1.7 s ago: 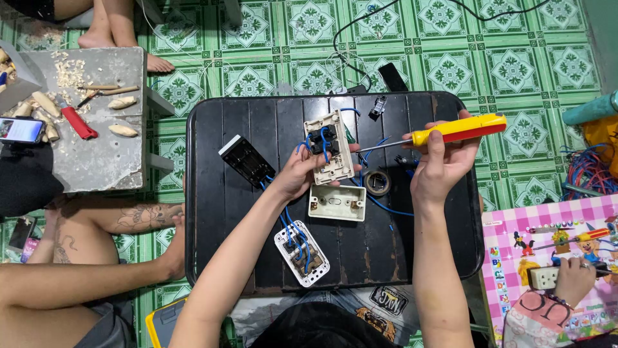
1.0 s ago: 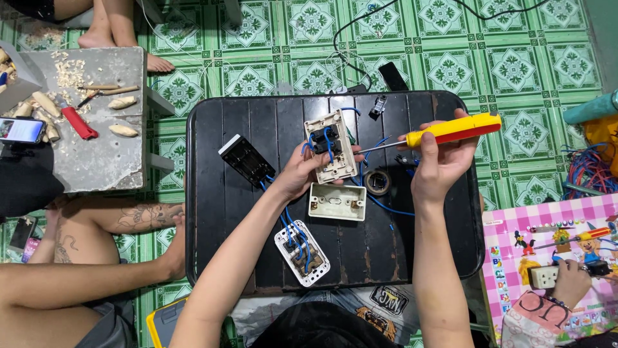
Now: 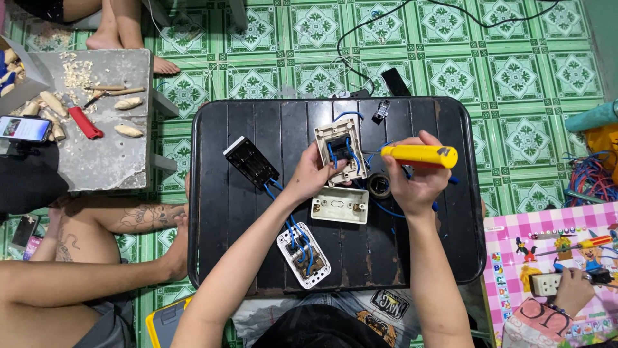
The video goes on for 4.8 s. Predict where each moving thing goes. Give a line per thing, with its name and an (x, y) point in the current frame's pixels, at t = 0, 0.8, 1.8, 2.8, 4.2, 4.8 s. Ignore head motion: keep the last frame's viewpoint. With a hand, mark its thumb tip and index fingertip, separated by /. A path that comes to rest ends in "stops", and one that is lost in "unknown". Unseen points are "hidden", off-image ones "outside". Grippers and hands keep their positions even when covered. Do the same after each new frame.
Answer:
yellow and red screwdriver: (409, 155) (426, 149) (421, 161) (411, 154) (411, 165) (409, 168)
left hand: (347, 165)/(341, 147) (339, 154)/(335, 139) (345, 158)/(341, 142) stops
right hand: (382, 155)/(418, 133) (402, 146)/(446, 128) (394, 157)/(442, 140) (421, 160)/(467, 151) (409, 161)/(465, 160) (421, 176)/(464, 162)

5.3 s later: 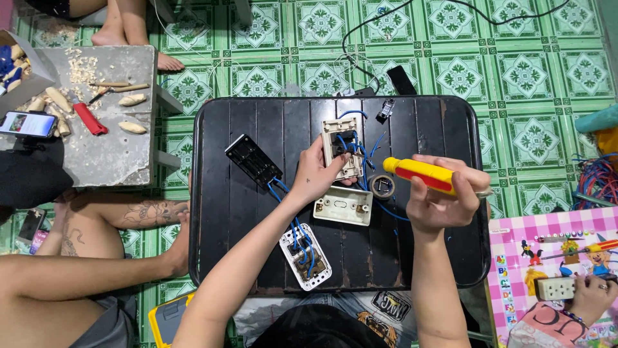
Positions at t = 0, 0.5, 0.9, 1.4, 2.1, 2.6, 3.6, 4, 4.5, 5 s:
left hand: (349, 154)/(346, 146) (349, 155)/(346, 147) (348, 156)/(346, 148) (341, 150)/(347, 152) (340, 151)/(346, 155) (340, 151)/(347, 156) (338, 146)/(333, 130) (342, 148)/(337, 127) (337, 145)/(341, 132) (338, 148)/(334, 130)
right hand: (413, 176)/(458, 171) (421, 189)/(457, 165) (432, 175)/(470, 158) (412, 174)/(459, 160) (414, 174)/(462, 171) (409, 171)/(460, 171) (404, 173)/(459, 161) (429, 182)/(467, 156) (419, 175)/(449, 159) (415, 188)/(447, 169)

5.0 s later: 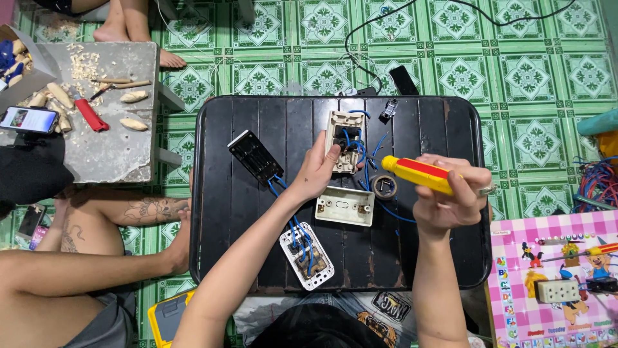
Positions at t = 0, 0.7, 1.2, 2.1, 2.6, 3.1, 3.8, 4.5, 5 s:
yellow and red screwdriver: (409, 170) (409, 166) (404, 173) (411, 158) (413, 160) (410, 159) (409, 160) (407, 162) (410, 157)
left hand: (341, 147)/(337, 129) (346, 146)/(340, 129) (345, 145)/(337, 131) (344, 144)/(334, 130) (348, 144)/(335, 131) (347, 143)/(332, 130) (348, 144)/(346, 133) (347, 145)/(347, 140) (351, 145)/(350, 139)
right hand: (418, 188)/(451, 169) (432, 184)/(459, 161) (431, 179)/(448, 168) (445, 170)/(469, 142) (439, 169)/(474, 147) (435, 168)/(464, 150) (422, 165)/(461, 146) (418, 168)/(461, 147) (417, 161)/(469, 135)

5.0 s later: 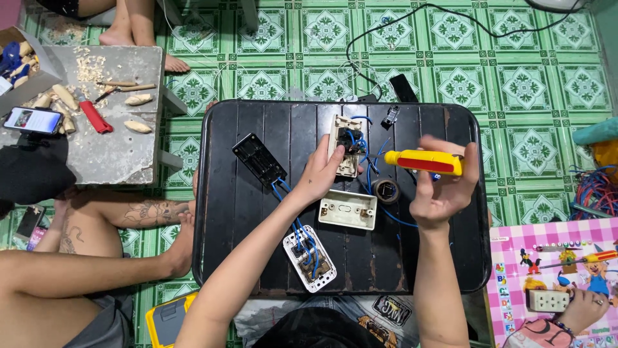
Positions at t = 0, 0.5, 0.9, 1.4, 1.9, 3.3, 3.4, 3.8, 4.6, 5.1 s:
yellow and red screwdriver: (413, 159) (413, 164) (413, 165) (412, 164) (407, 170) (459, 166) (454, 167) (422, 174) (413, 173) (423, 180)
cream socket faceplate with blue wires: (346, 146) (348, 147) (349, 147) (349, 147) (348, 148) (353, 159) (354, 162) (350, 152) stops
left hand: (355, 147)/(353, 142) (357, 148)/(355, 149) (356, 148)/(353, 152) (355, 148)/(353, 153) (356, 148)/(352, 153) (343, 200)/(358, 141) (341, 201)/(359, 146) (353, 191)/(353, 153) (360, 192)/(357, 160) (359, 189)/(359, 156)
right hand: (420, 164)/(471, 139) (410, 162)/(461, 146) (410, 167)/(460, 150) (415, 169)/(463, 146) (412, 179)/(465, 156) (481, 160)/(517, 145) (473, 159)/(508, 144) (430, 166)/(464, 145) (410, 163)/(437, 143) (420, 179)/(447, 166)

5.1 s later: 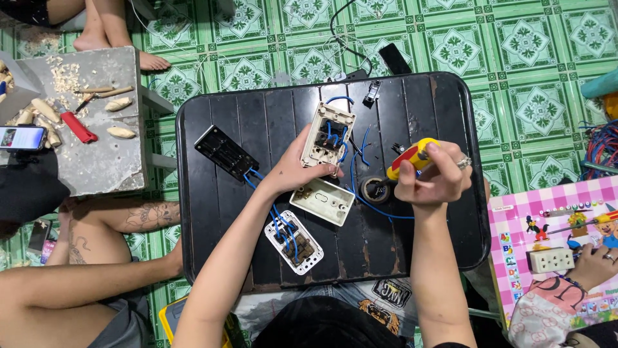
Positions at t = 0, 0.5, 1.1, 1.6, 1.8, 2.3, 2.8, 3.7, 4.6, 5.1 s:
yellow and red screwdriver: (406, 162) (410, 166) (415, 169) (423, 168) (426, 160) (362, 173) (359, 172) (412, 144) (410, 149) (390, 163)
left hand: (342, 178)/(339, 143) (342, 176)/(338, 141) (330, 169)/(332, 127) (330, 169)/(332, 128) (329, 163)/(331, 125) (274, 125)/(319, 114) (281, 127)/(322, 121) (306, 131)/(328, 122) (298, 127)/(323, 116) (304, 130)/(321, 119)
right hand: (402, 161)/(429, 144) (407, 165)/(439, 152) (420, 167)/(452, 153) (444, 163)/(471, 141) (449, 152)/(478, 133) (363, 186)/(403, 170) (363, 173)/(399, 158) (442, 115)/(459, 107) (396, 130)/(416, 101) (377, 147)/(387, 124)

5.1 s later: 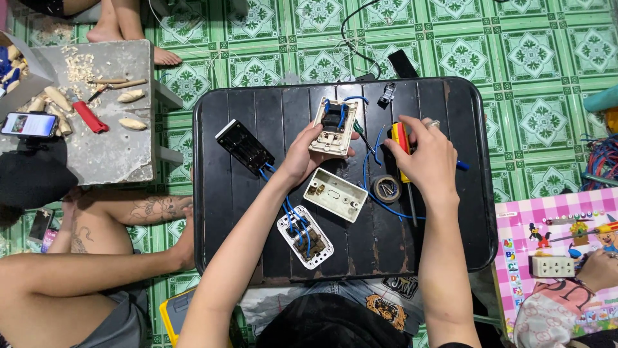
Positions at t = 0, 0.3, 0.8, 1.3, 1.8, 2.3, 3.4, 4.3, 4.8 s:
cream socket faceplate with blue wires: (334, 127) (334, 126) (335, 132) (329, 132) (331, 135) (328, 143) (328, 146) (333, 150) (334, 140)
left hand: (319, 125)/(336, 115) (319, 124)/(336, 116) (320, 131)/(326, 112) (322, 132)/(313, 100) (324, 129)/(330, 112) (335, 134)/(325, 125) (333, 133)/(329, 126) (336, 132)/(332, 126) (324, 120)/(324, 115)
right hand: (390, 144)/(400, 122) (392, 138)/(399, 123) (396, 146)/(393, 146) (393, 171)/(390, 165) (386, 187)/(381, 180) (405, 177)/(401, 171) (393, 190)/(390, 192) (405, 182)/(409, 187) (399, 181)/(401, 177)

